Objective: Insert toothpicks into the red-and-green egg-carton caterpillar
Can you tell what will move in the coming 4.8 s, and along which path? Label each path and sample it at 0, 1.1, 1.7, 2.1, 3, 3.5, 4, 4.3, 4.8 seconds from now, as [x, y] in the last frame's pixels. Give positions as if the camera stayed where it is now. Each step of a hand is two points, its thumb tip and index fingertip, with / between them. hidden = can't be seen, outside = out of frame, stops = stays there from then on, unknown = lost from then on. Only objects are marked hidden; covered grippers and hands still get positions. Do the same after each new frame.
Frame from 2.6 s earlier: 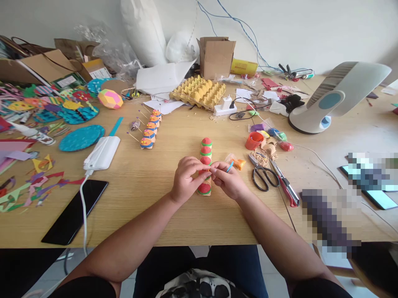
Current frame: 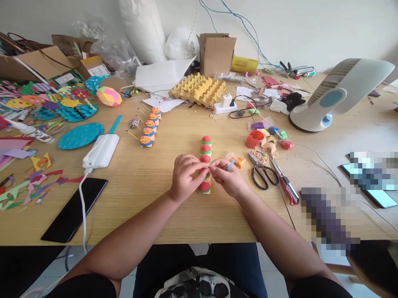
thin blue craft tool: [230, 166] [230, 167] [231, 166] [231, 166] [230, 166] [230, 166] [233, 163] [232, 163] [240, 159]
right hand: [211, 166]/[212, 168] [210, 166]/[211, 167] [210, 167]/[211, 167] [211, 165]/[212, 166] [210, 166]/[210, 167] [209, 166]/[210, 168] [215, 163]/[215, 165] [216, 160]/[217, 166] [219, 156]/[221, 161]

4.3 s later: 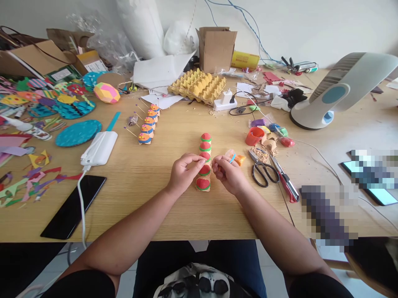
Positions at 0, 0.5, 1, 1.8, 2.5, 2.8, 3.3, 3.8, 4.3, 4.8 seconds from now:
thin blue craft tool: [232, 160] [240, 156] [230, 159] [266, 175] [251, 187] [251, 187] [254, 184] [271, 173] [237, 170] [229, 182]
left hand: [204, 160]/[205, 161] [209, 166]/[210, 161] [208, 164]/[208, 165] [204, 162]/[205, 163] [204, 161]/[204, 163] [203, 161]/[204, 163] [203, 161]/[204, 163] [204, 162]/[205, 164] [201, 157]/[201, 157] [205, 161]/[205, 161]
right hand: [215, 157]/[216, 164] [219, 153]/[220, 158] [209, 159]/[214, 169] [253, 176]/[253, 176] [257, 181]/[254, 182] [258, 182]/[254, 182] [254, 180]/[252, 180] [248, 173]/[249, 176] [217, 172]/[219, 174] [207, 184]/[210, 187]

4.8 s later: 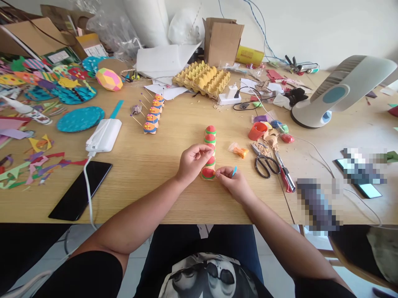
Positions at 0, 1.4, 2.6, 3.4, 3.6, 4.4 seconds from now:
thin blue craft tool: [234, 172] [227, 175] [238, 168] [235, 151] stops
right hand: [214, 173]/[216, 176] [212, 174]/[214, 176] [220, 163]/[223, 167] [217, 150]/[215, 154] [216, 151]/[216, 154] [220, 149]/[216, 154]

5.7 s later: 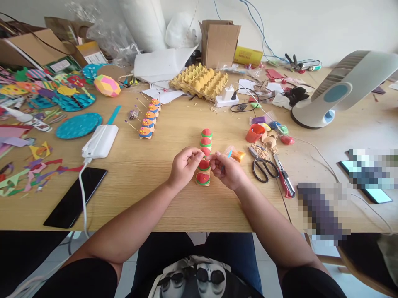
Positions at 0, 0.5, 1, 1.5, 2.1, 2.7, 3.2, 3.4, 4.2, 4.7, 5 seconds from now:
left hand: [202, 153]/[203, 157] [206, 156]/[207, 155] [207, 158]/[209, 156] [209, 160]/[209, 160] [208, 159]/[209, 159] [207, 158]/[208, 159] [204, 156]/[204, 160] [203, 156]/[202, 162] [204, 155]/[203, 157] [208, 159]/[208, 159] [209, 160]/[209, 158]

